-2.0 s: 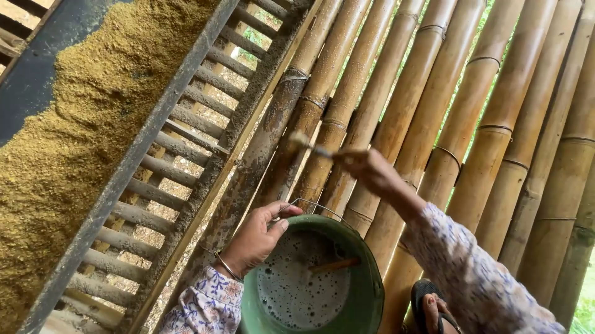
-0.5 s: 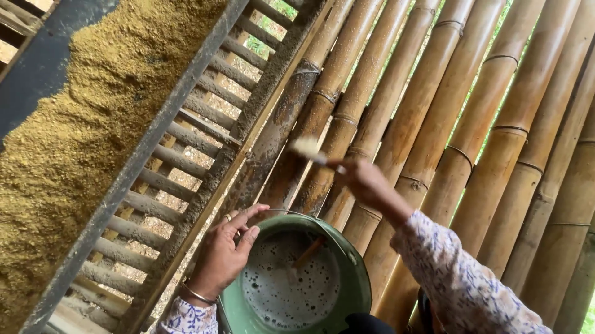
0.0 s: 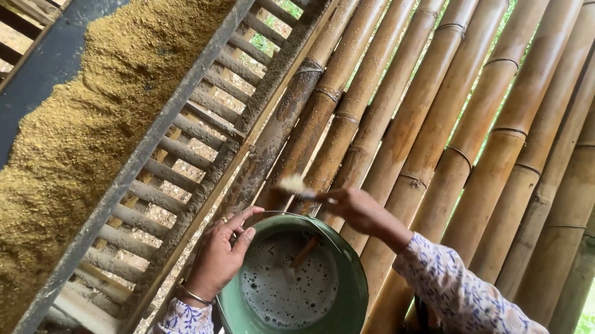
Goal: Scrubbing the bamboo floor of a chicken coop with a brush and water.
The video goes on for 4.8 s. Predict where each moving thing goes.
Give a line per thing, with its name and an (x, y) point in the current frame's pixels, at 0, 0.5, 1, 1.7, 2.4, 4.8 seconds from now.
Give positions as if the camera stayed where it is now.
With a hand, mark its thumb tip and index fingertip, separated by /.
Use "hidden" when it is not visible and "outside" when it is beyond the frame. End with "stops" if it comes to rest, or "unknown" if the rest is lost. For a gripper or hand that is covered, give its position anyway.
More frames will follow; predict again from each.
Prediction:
scrub brush with pale bristles: (303, 190) (301, 192) (311, 167) (314, 119) (313, 101) (294, 153)
left hand: (254, 233)/(259, 209) (253, 240)/(257, 215) (255, 241)/(263, 217) (258, 236)/(270, 216) (270, 215)/(280, 194) (254, 258)/(252, 230)
right hand: (320, 205)/(310, 200) (332, 212)/(318, 208) (335, 189)/(326, 184) (325, 138)/(329, 126) (332, 109)/(328, 106) (308, 164)/(304, 167)

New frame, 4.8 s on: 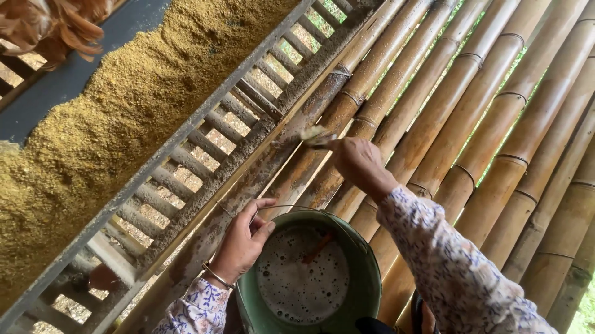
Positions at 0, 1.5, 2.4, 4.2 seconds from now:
scrub brush with pale bristles: (322, 140) (350, 137) (365, 104) (349, 104)
left hand: (273, 230)/(274, 203) (293, 221)/(291, 197) (305, 188)/(306, 172) (293, 192)/(279, 184)
right hand: (334, 152)/(328, 156) (372, 162)/(362, 157) (366, 132)/(367, 129) (385, 124)/(379, 124)

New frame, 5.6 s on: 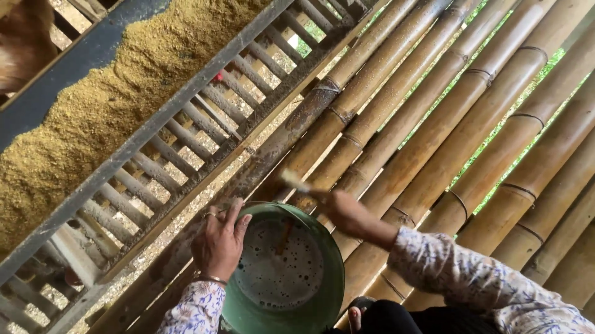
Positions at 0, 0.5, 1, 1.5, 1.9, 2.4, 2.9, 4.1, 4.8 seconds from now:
scrub brush with pale bristles: (300, 185) (321, 146) (334, 127) (336, 111) (321, 115) (289, 162) (319, 108) (281, 215) (311, 132)
left hand: (247, 216)/(238, 198) (255, 215)/(249, 198) (264, 219)/(259, 202) (265, 212)/(259, 196) (270, 191)/(262, 175) (273, 189)/(262, 174) (270, 186)/(261, 172) (266, 186)/(256, 176) (280, 175)/(263, 165)
right hand: (314, 204)/(303, 197) (336, 174)/(324, 165) (331, 158)/(333, 152) (347, 127)/(343, 125) (334, 109)/(339, 125) (331, 127)/(335, 134) (333, 115)/(330, 118) (309, 246)/(309, 238) (333, 123)/(331, 117)

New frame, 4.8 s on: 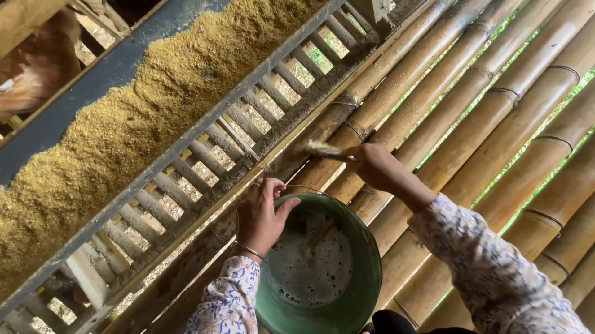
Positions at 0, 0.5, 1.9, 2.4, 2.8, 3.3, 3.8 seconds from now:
scrub brush with pale bristles: (328, 151) (357, 106) (294, 159) (341, 122) (339, 125) (330, 131) (294, 177)
left hand: (298, 199)/(280, 187) (307, 184)/(288, 173) (292, 218)/(297, 194) (282, 229)/(283, 204) (281, 232)/(282, 207) (264, 244)/(268, 217) (257, 240)/(248, 214)
right hand: (352, 144)/(350, 137) (361, 135)/(355, 131) (318, 174)/(311, 172) (347, 151)/(353, 148) (346, 152)/(342, 144) (338, 146)/(338, 157) (303, 199)/(295, 193)

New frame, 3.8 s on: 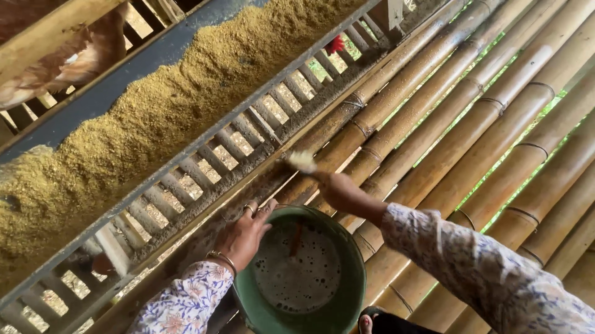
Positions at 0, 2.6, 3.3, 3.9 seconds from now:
scrub brush with pale bristles: (307, 166) (290, 165) (285, 183) (267, 206)
left hand: (274, 220)/(264, 197) (230, 250)/(222, 220) (227, 244)/(223, 229) (228, 244)/(225, 228)
right hand: (315, 186)/(306, 182) (289, 184)/(282, 168) (302, 195)/(293, 181) (289, 215)/(274, 211)

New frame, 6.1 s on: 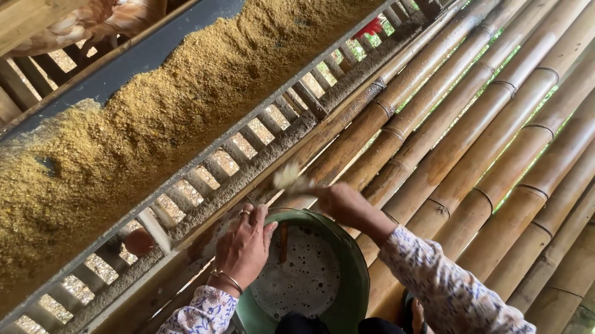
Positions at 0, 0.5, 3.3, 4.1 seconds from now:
scrub brush with pale bristles: (296, 183) (318, 180) (320, 142) (281, 185)
left hand: (274, 221)/(264, 209) (274, 220)/(264, 211) (314, 215)/(311, 207) (307, 215)/(295, 207)
right hand: (318, 192)/(305, 184) (346, 195)/(333, 189) (330, 150)/(308, 143) (298, 188)/(279, 181)

